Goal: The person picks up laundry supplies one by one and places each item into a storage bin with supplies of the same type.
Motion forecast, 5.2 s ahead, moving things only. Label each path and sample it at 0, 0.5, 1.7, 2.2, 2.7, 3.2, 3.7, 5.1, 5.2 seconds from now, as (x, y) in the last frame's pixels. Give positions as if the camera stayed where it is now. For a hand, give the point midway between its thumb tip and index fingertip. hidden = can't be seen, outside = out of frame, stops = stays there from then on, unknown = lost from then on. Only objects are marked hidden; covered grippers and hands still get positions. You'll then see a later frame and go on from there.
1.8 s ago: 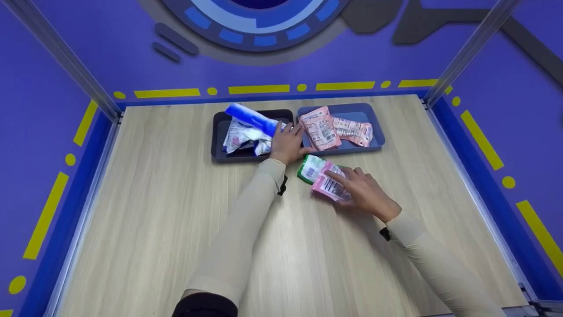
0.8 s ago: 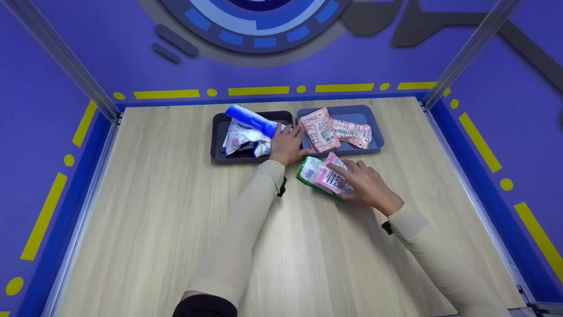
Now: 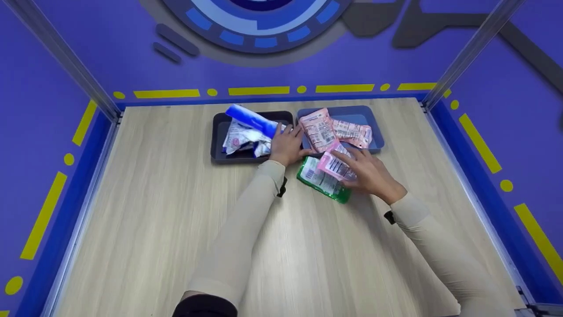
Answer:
bright pink detergent pouch: (337, 163) (339, 153) (341, 136) (344, 131) (344, 125) (345, 121) (345, 118) (353, 119) (354, 118)
right hand: (339, 170) (340, 162) (344, 145) (347, 140) (349, 132) (348, 127) (347, 123) (352, 122) (352, 122)

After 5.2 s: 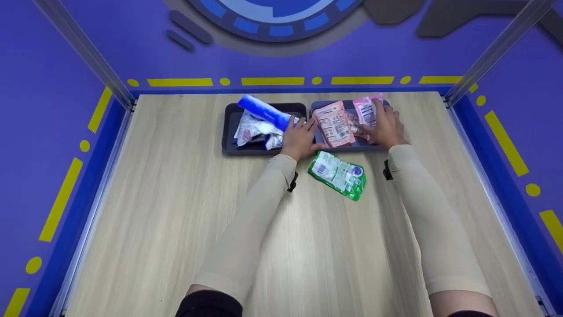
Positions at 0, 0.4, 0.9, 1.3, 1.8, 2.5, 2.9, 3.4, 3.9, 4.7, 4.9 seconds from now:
right hand: (369, 116) (370, 117) (371, 120) (370, 123) (370, 124) (369, 126) (370, 126) (370, 124) (363, 129) (348, 147) (345, 150)

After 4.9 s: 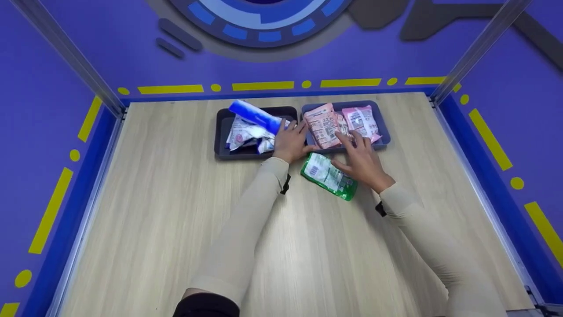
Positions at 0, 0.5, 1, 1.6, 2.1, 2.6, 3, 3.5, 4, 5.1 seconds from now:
right hand: (336, 151) (331, 158) (324, 166) (318, 171) stops

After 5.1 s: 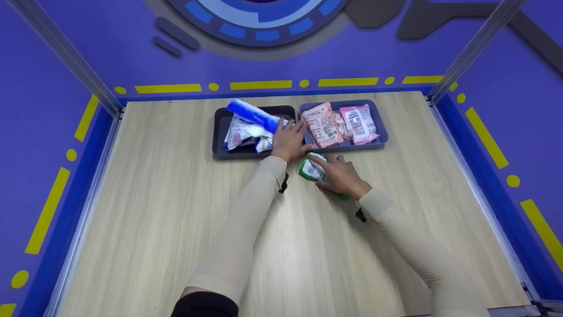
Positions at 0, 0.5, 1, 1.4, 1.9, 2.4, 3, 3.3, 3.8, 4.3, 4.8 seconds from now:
green and white detergent pouch: (325, 175) (327, 176) (330, 177) (331, 178) (332, 177) (335, 176) (338, 170) (341, 167) (343, 161) (344, 152) (347, 143)
right hand: (314, 173) (317, 171) (320, 172) (322, 173) (324, 173) (328, 171) (331, 166) (334, 162) (336, 156) (338, 147) (340, 138)

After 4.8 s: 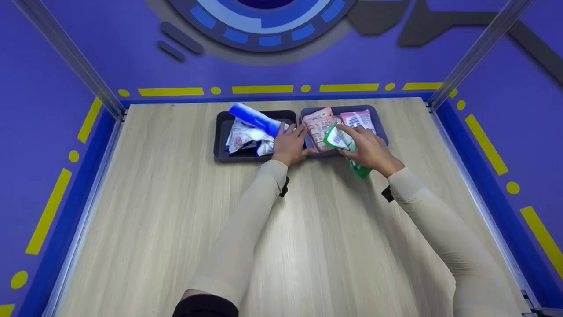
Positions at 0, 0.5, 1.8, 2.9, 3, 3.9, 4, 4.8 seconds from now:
green and white detergent pouch: (347, 148) (347, 141) (344, 127) (342, 118) (341, 118) (341, 120) (340, 120) (338, 125)
right hand: (341, 142) (342, 136) (339, 120) (340, 110) (338, 109) (340, 112) (340, 112) (339, 120)

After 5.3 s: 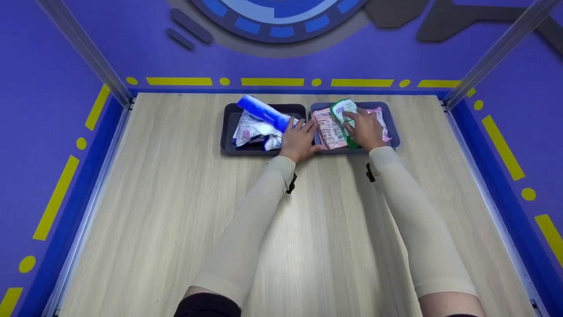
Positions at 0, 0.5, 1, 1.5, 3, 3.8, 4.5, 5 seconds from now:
right hand: (346, 123) (343, 129) (342, 130) (342, 131) (342, 131) (350, 127) (361, 145) (367, 169)

